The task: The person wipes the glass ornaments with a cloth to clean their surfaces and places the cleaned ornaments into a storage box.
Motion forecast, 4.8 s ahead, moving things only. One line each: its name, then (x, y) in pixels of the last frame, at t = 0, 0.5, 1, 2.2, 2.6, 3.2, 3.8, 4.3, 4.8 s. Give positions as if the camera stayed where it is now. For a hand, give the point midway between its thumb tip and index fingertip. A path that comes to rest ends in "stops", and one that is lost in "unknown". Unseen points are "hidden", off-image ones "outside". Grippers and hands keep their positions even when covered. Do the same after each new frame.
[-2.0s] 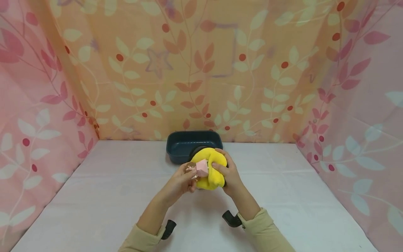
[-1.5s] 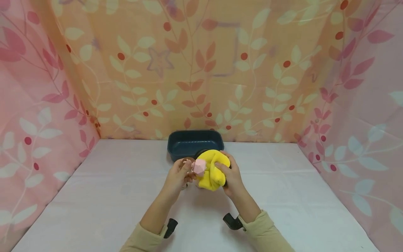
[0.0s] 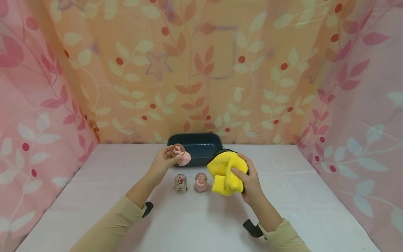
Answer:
yellow cleaning cloth with black trim: (227, 172) (235, 174) (238, 175) (241, 177) (238, 176) stops
glass snow globe with pink base: (181, 155) (175, 148) (179, 146) (183, 151) stops
left hand: (177, 152) (172, 145) (177, 146) (177, 147) (174, 144) (165, 152) (167, 172) (173, 183) (178, 184)
right hand: (235, 162) (242, 164) (245, 166) (247, 169) (245, 167) stops

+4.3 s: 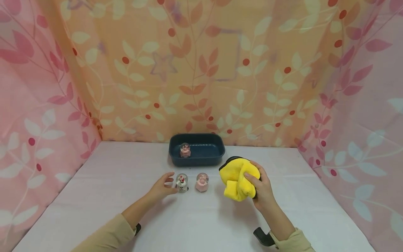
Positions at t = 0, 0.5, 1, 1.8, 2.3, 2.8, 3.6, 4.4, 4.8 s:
yellow cleaning cloth with black trim: (239, 178) (239, 179) (238, 180) (239, 179) (237, 179) (236, 172) (229, 160) (224, 154) (216, 156)
glass snow globe with white base: (182, 183) (182, 182) (182, 182) (181, 178) (178, 171) (181, 165) (189, 157) (202, 157) (202, 160)
left hand: (175, 183) (179, 184) (184, 184) (183, 179) (181, 172) (184, 165) (193, 162) (198, 157) (202, 158)
right hand: (247, 169) (247, 168) (245, 169) (246, 168) (244, 168) (244, 162) (240, 152) (230, 149) (216, 154)

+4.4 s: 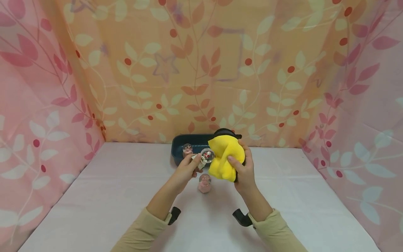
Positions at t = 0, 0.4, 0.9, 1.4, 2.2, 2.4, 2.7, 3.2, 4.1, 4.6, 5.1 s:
yellow cleaning cloth with black trim: (226, 155) (218, 157) (219, 158) (223, 158) (219, 158) (221, 158) (222, 157) (222, 160) (217, 160) (219, 160) (221, 161)
glass snow globe with white base: (204, 158) (204, 161) (208, 165) (206, 165) (205, 162) (206, 162) (206, 161) (205, 163) stops
left hand: (201, 159) (204, 159) (205, 161) (202, 160) (207, 166) (206, 162) (206, 161) (202, 162) stops
right hand: (232, 150) (218, 155) (223, 151) (230, 149) (219, 154) (221, 154) (221, 154) (225, 152) (215, 160) (219, 159) (224, 156)

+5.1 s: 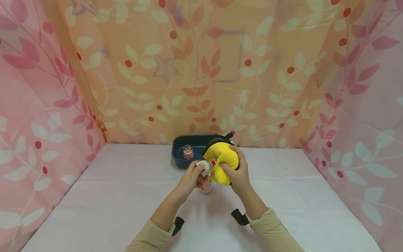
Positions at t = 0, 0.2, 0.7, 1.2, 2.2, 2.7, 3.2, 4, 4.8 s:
right hand: (224, 157) (225, 155) (230, 155) (216, 168) (224, 161) (227, 159) (217, 167) (223, 160) (218, 165)

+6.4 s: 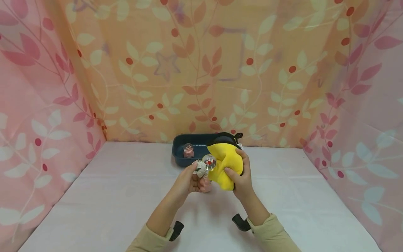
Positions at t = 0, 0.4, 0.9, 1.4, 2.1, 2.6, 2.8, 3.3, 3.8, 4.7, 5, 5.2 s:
yellow cleaning cloth with black trim: (225, 163) (219, 166) (221, 165) (222, 166) (216, 168) (217, 168) (218, 169) (217, 169) (218, 166) (213, 170) (215, 171) (218, 168)
glass snow globe with white base: (205, 166) (203, 170) (207, 167) (204, 169) (201, 170) (201, 169) (198, 168) (192, 170) (194, 174) (199, 176) stops
left hand: (201, 167) (203, 170) (204, 168) (200, 164) (200, 167) (198, 165) (196, 164) (191, 163) (196, 168) (202, 175) stops
right hand: (229, 160) (217, 166) (225, 159) (226, 158) (216, 163) (222, 160) (222, 161) (222, 161) (219, 161) (211, 165) (216, 163) (221, 160)

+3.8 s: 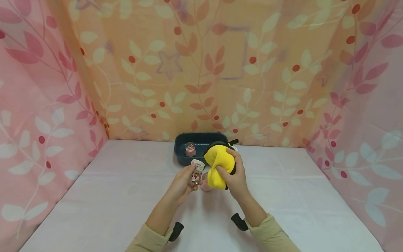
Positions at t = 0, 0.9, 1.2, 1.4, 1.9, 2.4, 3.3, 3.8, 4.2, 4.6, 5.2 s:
glass snow globe with white base: (196, 173) (201, 175) (202, 176) (201, 175) (199, 175) (200, 175) (200, 175) (203, 177) (205, 176) (203, 173) (202, 177)
left hand: (198, 167) (204, 174) (204, 175) (202, 174) (203, 176) (202, 175) (203, 174) (204, 172) (202, 172) stops
right hand: (221, 160) (213, 165) (218, 163) (223, 160) (213, 163) (215, 161) (209, 166) (214, 164) (222, 161) (222, 161) (211, 163)

